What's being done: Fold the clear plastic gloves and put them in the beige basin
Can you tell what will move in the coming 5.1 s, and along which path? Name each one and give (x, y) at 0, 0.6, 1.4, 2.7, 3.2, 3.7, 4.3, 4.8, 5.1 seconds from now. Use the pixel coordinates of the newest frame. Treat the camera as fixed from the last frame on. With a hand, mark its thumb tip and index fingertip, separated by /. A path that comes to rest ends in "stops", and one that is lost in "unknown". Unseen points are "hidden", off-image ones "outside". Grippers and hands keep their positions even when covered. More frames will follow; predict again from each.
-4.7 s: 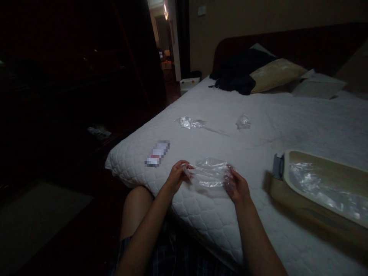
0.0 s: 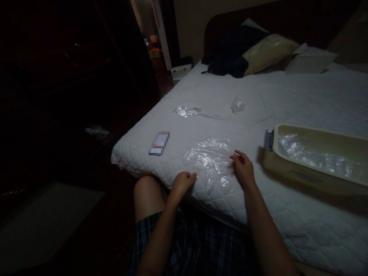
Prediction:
clear plastic glove: (210, 161) (218, 160) (219, 156) (211, 160) (206, 162) (212, 161) (210, 163) (203, 166) (202, 165)
left hand: (196, 173)/(192, 184) (215, 162)/(215, 157) (227, 175)/(226, 170) (196, 173)/(196, 169) (183, 159)/(184, 158) (181, 157)/(182, 153) (184, 162)/(189, 158) (189, 155)/(190, 157) (193, 155)/(191, 158)
right hand: (233, 156)/(235, 151) (239, 163)/(239, 157) (242, 171)/(241, 162) (221, 152)/(219, 152) (216, 152)/(214, 150) (188, 164)/(187, 164) (190, 161)/(190, 162) (201, 154)/(200, 155) (204, 155)/(203, 155)

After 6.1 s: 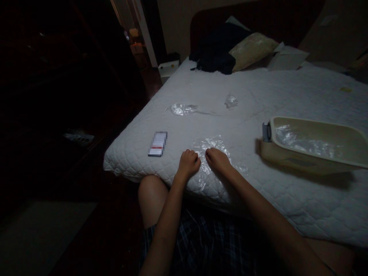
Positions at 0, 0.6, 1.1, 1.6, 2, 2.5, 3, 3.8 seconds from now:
clear plastic glove: (207, 161) (214, 156) (214, 162) (213, 159) (221, 160) (221, 161) (220, 160) (223, 161)
left hand: (199, 159)/(198, 160) (228, 167)/(223, 168) (254, 175)/(252, 175) (237, 159)/(237, 160) (218, 157)/(220, 158) (217, 158)/(220, 160) (214, 160)/(215, 159) (221, 160)/(221, 158)
right hand: (206, 155)/(207, 156) (245, 149)/(244, 150) (248, 148)/(248, 149) (247, 149)/(247, 150) (241, 152)/(238, 149) (233, 161)/(230, 159) (234, 161)/(234, 161) (242, 174)/(244, 171)

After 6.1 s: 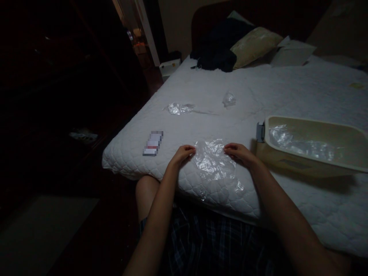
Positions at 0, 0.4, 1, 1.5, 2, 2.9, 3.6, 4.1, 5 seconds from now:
left hand: (196, 151)/(196, 150) (196, 153)/(195, 151) (195, 154)/(196, 153) (197, 153)/(199, 153) (200, 157)/(200, 159) (192, 153)/(191, 151) (195, 160)/(192, 157) stops
right hand: (225, 151)/(225, 149) (226, 151)/(226, 150) (227, 151)/(228, 150) (220, 151)/(220, 152) (219, 155)/(220, 157) (225, 156)/(226, 156) (224, 161)/(225, 159) stops

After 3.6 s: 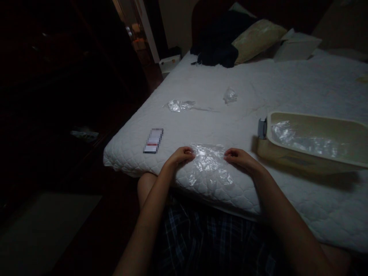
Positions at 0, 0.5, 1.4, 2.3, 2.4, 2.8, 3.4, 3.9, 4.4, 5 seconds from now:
left hand: (196, 157)/(193, 154) (192, 159)/(192, 156) (194, 159)/(194, 154) (192, 158)/(193, 156) (191, 158)/(194, 157) (186, 161)/(195, 155) (199, 172)/(202, 159) (194, 165)/(194, 151) (197, 160)/(194, 162) (198, 160)/(197, 156)
right hand: (224, 158)/(225, 156) (226, 157)/(227, 156) (225, 156)/(225, 154) (226, 157)/(226, 156) (227, 157)/(227, 156) (232, 157)/(226, 154) (214, 170)/(212, 155) (227, 157)/(222, 150) (229, 156)/(231, 157) (228, 159)/(228, 155)

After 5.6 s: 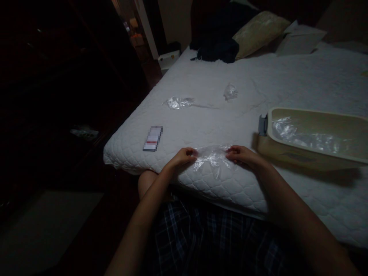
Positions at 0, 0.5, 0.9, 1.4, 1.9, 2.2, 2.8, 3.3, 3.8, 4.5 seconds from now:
clear plastic glove: (213, 157) (210, 154) (212, 157) (212, 161) (210, 163) (211, 162) (210, 162) (212, 155) (204, 156) (204, 156)
left hand: (197, 159)/(198, 155) (193, 153)/(193, 153) (190, 155)/(195, 154) (188, 160)/(195, 157) (207, 176)/(208, 162) (207, 176)/(208, 161) (188, 152)/(188, 150) (182, 149)/(183, 152) (188, 155)/(190, 151) (198, 159)/(201, 157)
right hand: (226, 156)/(227, 154) (224, 154)/(226, 153) (228, 156)/(227, 154) (234, 156)/(228, 152) (213, 174)/(211, 158) (216, 171)/(213, 156) (225, 163)/(223, 156) (218, 166)/(213, 164) (215, 160)/(210, 161) (214, 161)/(209, 155)

